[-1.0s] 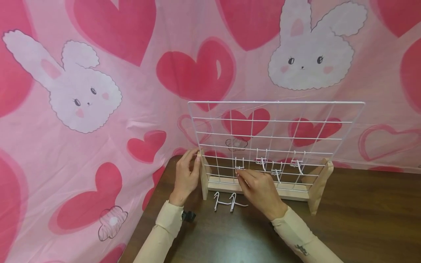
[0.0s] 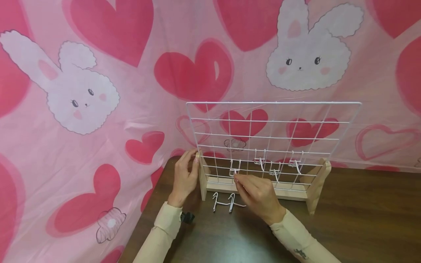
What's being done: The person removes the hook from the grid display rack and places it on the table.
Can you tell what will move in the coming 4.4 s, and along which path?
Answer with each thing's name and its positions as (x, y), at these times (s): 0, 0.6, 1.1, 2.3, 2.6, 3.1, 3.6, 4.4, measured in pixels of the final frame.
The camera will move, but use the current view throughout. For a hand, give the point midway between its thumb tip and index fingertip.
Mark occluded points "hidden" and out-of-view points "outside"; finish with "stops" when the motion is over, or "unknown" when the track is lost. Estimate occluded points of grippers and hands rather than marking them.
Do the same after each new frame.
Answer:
white wire hook: (235, 169) (235, 173) (234, 179) (245, 193) (245, 197) (247, 202) (248, 204) (252, 205)
right hand: (235, 180) (236, 184) (238, 189) (250, 201) (252, 204) (254, 207) (255, 207) (259, 208)

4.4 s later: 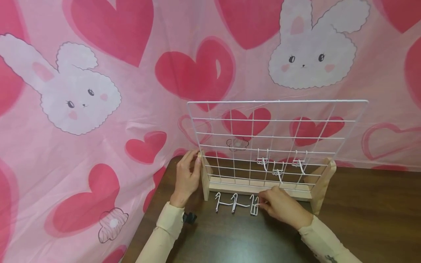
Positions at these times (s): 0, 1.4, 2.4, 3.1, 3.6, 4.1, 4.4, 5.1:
right hand: (262, 208) (264, 211) (256, 206) (250, 199) (249, 190) (256, 183) (259, 180) (261, 170)

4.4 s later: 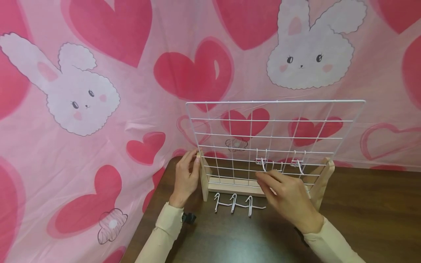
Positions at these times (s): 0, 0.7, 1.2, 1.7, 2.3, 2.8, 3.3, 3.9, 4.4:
white wire hook: (262, 160) (262, 160) (261, 160) (261, 159) (263, 156) (261, 160) (254, 171) (254, 183) (258, 192)
right hand: (258, 180) (260, 171) (261, 170) (262, 169) (264, 168) (263, 171) (257, 181) (257, 195) (260, 202)

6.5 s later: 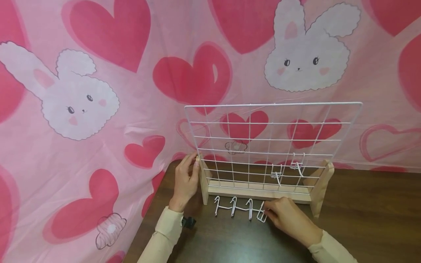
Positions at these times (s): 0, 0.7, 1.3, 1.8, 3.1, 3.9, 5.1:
right hand: (268, 216) (279, 215) (281, 215) (282, 215) (271, 209) (270, 203) (291, 187)

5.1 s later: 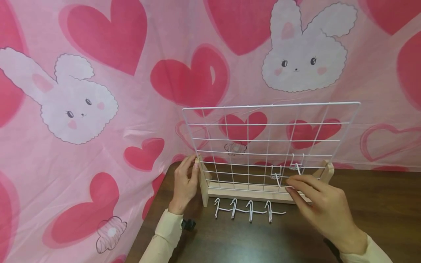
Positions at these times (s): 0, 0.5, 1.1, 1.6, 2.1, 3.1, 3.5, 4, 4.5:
white wire hook: (297, 165) (297, 165) (297, 165) (297, 164) (300, 161) (274, 181) (267, 187) (254, 199) (244, 209)
right hand: (290, 188) (295, 181) (299, 177) (301, 176) (306, 174) (284, 194) (276, 199) (262, 210) (250, 220)

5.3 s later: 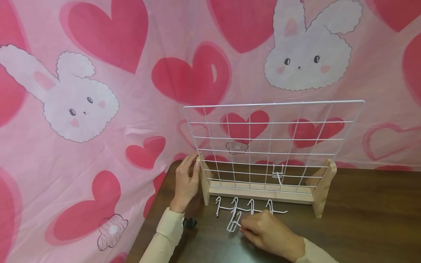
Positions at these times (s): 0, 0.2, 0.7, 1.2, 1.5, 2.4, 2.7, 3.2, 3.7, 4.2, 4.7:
white wire hook: (235, 222) (235, 226) (237, 228) (236, 229) (234, 229) (234, 232) stops
right hand: (245, 236) (245, 238) (246, 239) (245, 238) (245, 237) (247, 240) (247, 241) (247, 242) (247, 242) (248, 229) (253, 217)

